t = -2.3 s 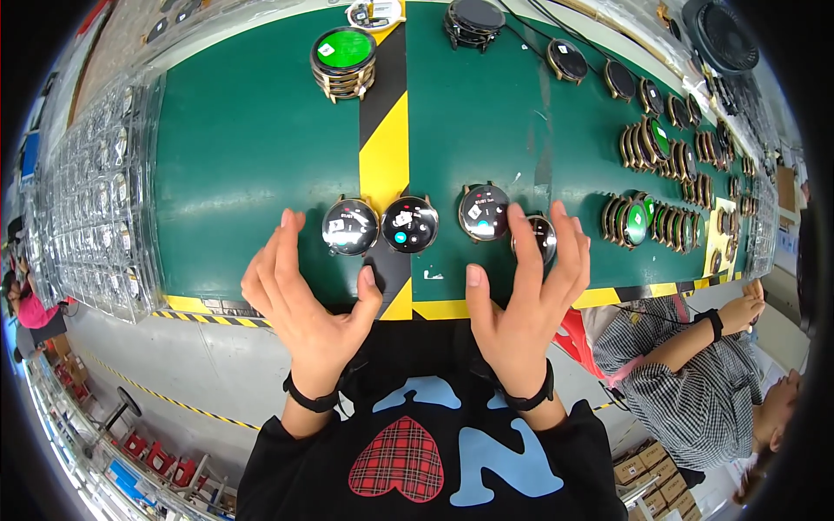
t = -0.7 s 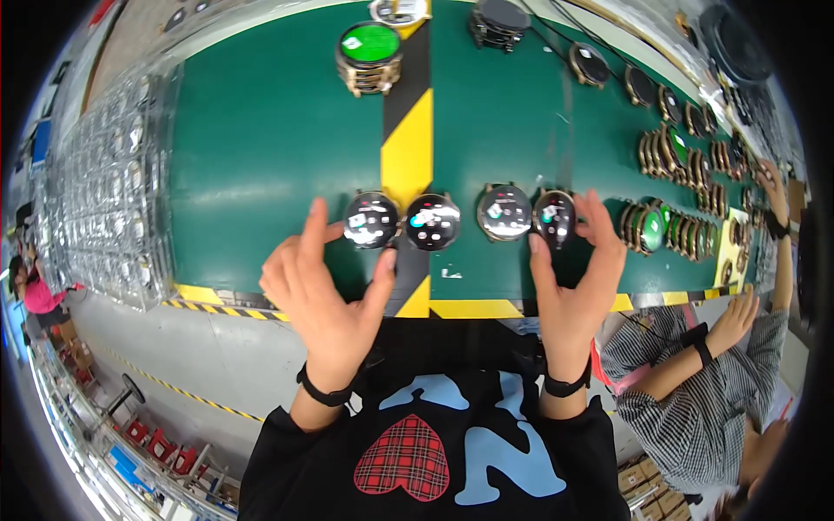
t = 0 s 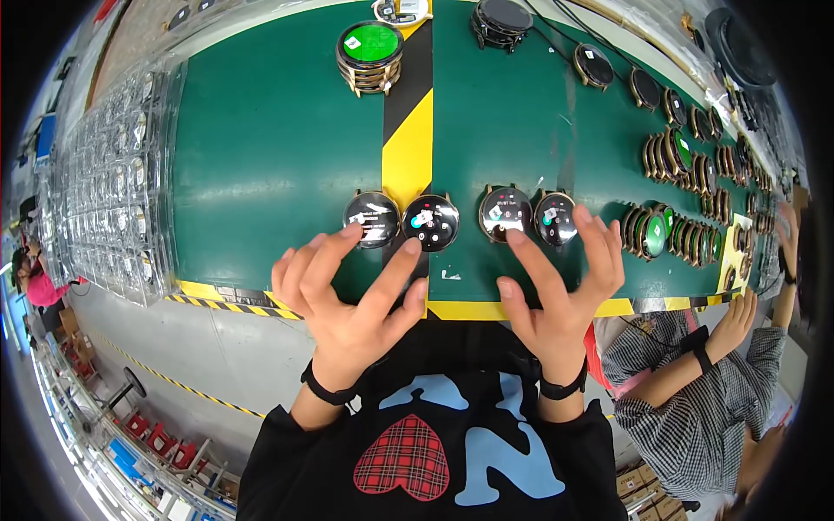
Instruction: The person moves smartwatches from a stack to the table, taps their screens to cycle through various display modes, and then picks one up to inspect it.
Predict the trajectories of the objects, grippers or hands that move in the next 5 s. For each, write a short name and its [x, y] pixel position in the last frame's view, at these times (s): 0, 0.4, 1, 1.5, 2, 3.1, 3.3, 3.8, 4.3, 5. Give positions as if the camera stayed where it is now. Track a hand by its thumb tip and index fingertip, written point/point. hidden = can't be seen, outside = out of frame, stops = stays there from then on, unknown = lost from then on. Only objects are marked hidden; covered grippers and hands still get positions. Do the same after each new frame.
left hand: [406, 274]/[405, 249] [374, 278]/[380, 254] [413, 285]/[419, 243] [423, 285]/[421, 236] [422, 285]/[419, 237] [411, 273]/[378, 234] [411, 274]/[385, 234] [431, 290]/[433, 247] [405, 275]/[374, 236] [418, 296]/[401, 252]
right hand: [509, 272]/[522, 234] [544, 263]/[560, 230] [502, 278]/[518, 234] [496, 277]/[517, 227] [497, 275]/[516, 228] [509, 273]/[533, 227] [510, 273]/[535, 227] [552, 266]/[584, 231] [541, 268]/[571, 227] [516, 270]/[550, 228]

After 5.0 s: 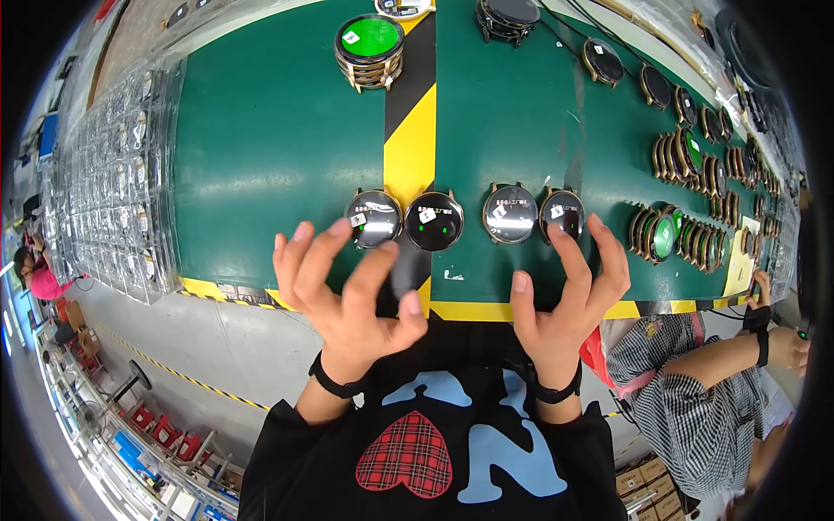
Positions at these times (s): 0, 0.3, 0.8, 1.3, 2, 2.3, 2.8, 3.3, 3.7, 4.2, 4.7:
left hand: [421, 294]/[405, 249] [405, 271]/[377, 230] [443, 285]/[442, 244] [386, 267]/[367, 238] [412, 273]/[402, 236] [431, 285]/[429, 241] [370, 253]/[327, 213] [384, 254]/[345, 213] [386, 261]/[374, 226] [375, 269]/[368, 237] [385, 268]/[377, 233]
right hand: [523, 269]/[557, 228] [516, 268]/[548, 225] [550, 269]/[586, 230] [541, 269]/[570, 230] [511, 275]/[534, 229] [547, 269]/[577, 230] [510, 263]/[548, 226] [506, 250]/[552, 213] [548, 270]/[580, 232] [519, 272]/[533, 234] [520, 273]/[538, 236]

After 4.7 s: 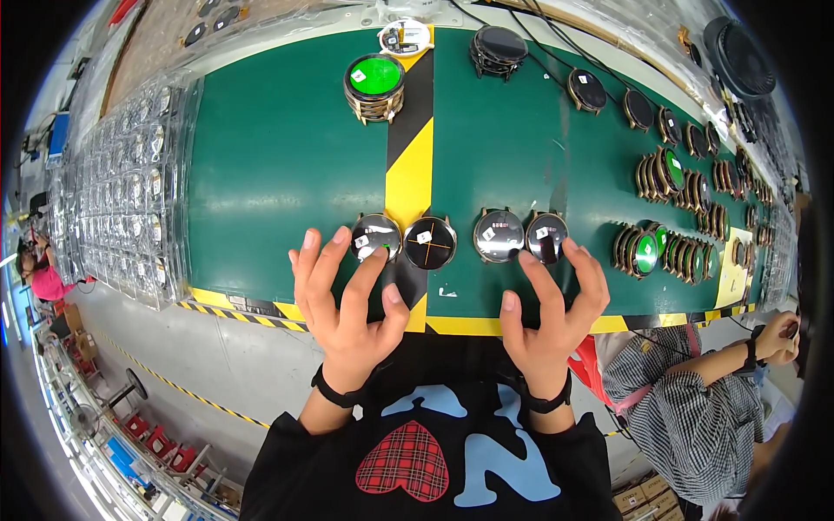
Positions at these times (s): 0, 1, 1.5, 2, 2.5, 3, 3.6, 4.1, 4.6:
left hand: [385, 286]/[378, 253] [424, 302]/[421, 262] [394, 284]/[362, 235] [379, 272]/[346, 224] [397, 285]/[401, 246] [400, 291]/[384, 253] [413, 292]/[400, 256] [413, 293]/[397, 252] [400, 287]/[385, 242]
right hand: [511, 292]/[526, 256] [504, 291]/[526, 249] [521, 288]/[547, 250] [535, 285]/[565, 248] [502, 291]/[521, 249] [530, 285]/[565, 246] [507, 291]/[535, 245] [508, 293]/[534, 246] [523, 286]/[554, 243]

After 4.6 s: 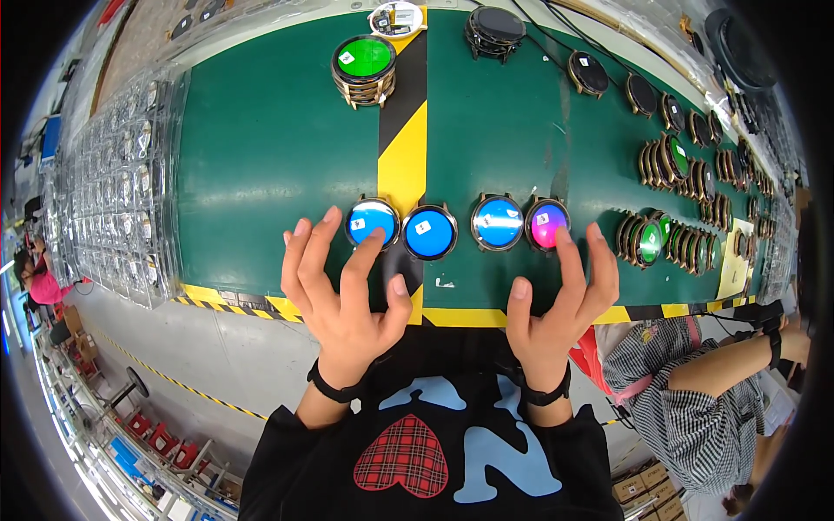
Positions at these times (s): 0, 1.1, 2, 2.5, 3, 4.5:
left hand: [395, 278]/[379, 232] [399, 276]/[388, 238] [383, 267]/[354, 223] [398, 263]/[381, 218] [403, 264]/[375, 214] [401, 284]/[380, 239]
right hand: [524, 276]/[555, 231] [498, 282]/[518, 236] [505, 270]/[534, 221] [488, 266]/[509, 216] [489, 269]/[510, 218] [510, 289]/[515, 238]

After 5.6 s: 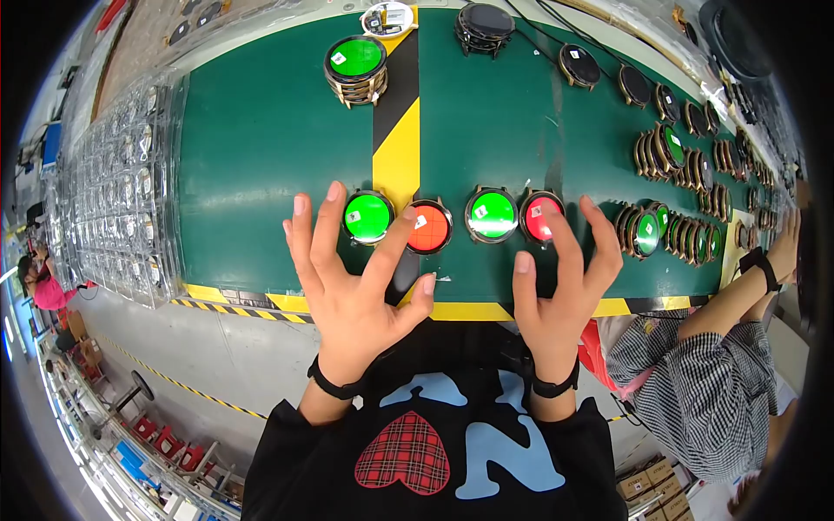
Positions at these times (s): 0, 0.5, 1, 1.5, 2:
left hand: [422, 269]/[405, 216] [440, 276]/[428, 220] [440, 281]/[425, 230] [434, 289]/[424, 243] [445, 291]/[437, 244]
right hand: [532, 253]/[552, 211] [542, 252]/[567, 213] [541, 257]/[552, 222] [548, 264]/[552, 230] [555, 263]/[556, 233]

